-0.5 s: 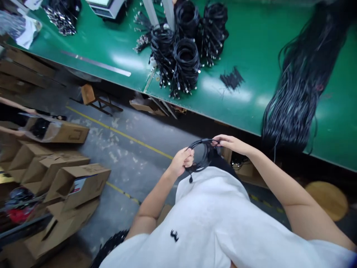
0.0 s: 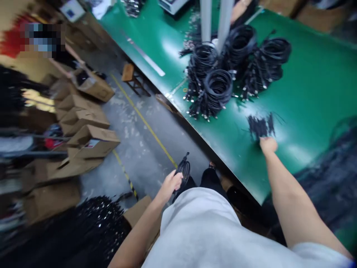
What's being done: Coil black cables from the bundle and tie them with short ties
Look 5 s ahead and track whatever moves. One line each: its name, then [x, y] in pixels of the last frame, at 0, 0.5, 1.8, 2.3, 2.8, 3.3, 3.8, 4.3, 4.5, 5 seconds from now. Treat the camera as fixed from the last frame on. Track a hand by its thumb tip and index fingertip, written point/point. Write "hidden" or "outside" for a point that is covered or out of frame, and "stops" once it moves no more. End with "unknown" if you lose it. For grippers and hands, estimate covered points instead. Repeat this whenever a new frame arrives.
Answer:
black cable: [183, 173] [191, 162] [192, 179] [193, 192] [194, 198] [196, 196] [213, 174] [207, 156] [205, 157] [211, 161]
left hand: [183, 172]/[181, 177] [191, 165]/[193, 169] [199, 183]/[200, 186] [204, 193]/[198, 195] [207, 197]/[202, 196] [210, 197]/[209, 199] [218, 178]/[226, 169] [210, 166]/[211, 154] [215, 161]/[213, 148] [215, 159]/[213, 157]

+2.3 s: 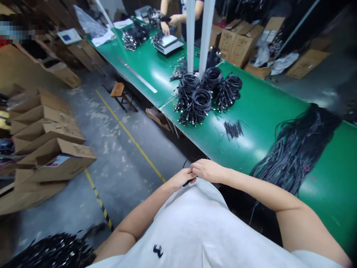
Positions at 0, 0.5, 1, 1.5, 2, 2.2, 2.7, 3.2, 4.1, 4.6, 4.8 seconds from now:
black cable: [190, 177] [192, 180] [193, 180] [204, 162] [198, 149] [196, 151] [201, 155] [206, 143] [217, 134] [204, 96] [204, 100]
left hand: [200, 173]/[194, 179] [203, 174]/[198, 178] [205, 176]/[204, 179] [209, 165]/[214, 157] [201, 156]/[201, 147] [204, 153]/[201, 144] [204, 152]/[202, 152] [206, 147]/[205, 149] [205, 124]/[211, 126] [197, 92]/[197, 90] [198, 95]/[196, 93]
right hand: [192, 175]/[195, 174] [199, 176]/[202, 173] [203, 173]/[208, 172] [210, 161]/[211, 163] [201, 151]/[202, 154] [202, 150]/[202, 152] [204, 150]/[203, 152] [204, 147]/[208, 153] [224, 128]/[222, 132] [212, 96]/[211, 97] [209, 100]/[210, 97]

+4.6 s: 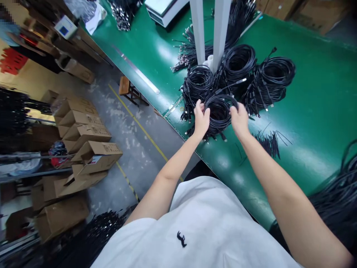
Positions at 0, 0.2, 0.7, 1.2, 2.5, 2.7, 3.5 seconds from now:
bunch of coiled black cables: hidden hidden [249, 116] [251, 121] [274, 156] [292, 164] [221, 112]
small bunch of coiled black cables: hidden hidden hidden hidden [219, 113] [252, 122] [211, 116]
left hand: [208, 106]/[209, 100] [209, 110]/[207, 102] [209, 110]/[204, 103] [213, 108]/[214, 102] [217, 110]/[217, 105] [239, 113]/[244, 109] [206, 109]/[211, 109]
right hand: [233, 107]/[232, 106] [228, 111]/[229, 105] [258, 107]/[254, 107] [261, 110]/[256, 111] [272, 146]/[268, 154] [297, 152]/[292, 160] [213, 105]/[216, 110]

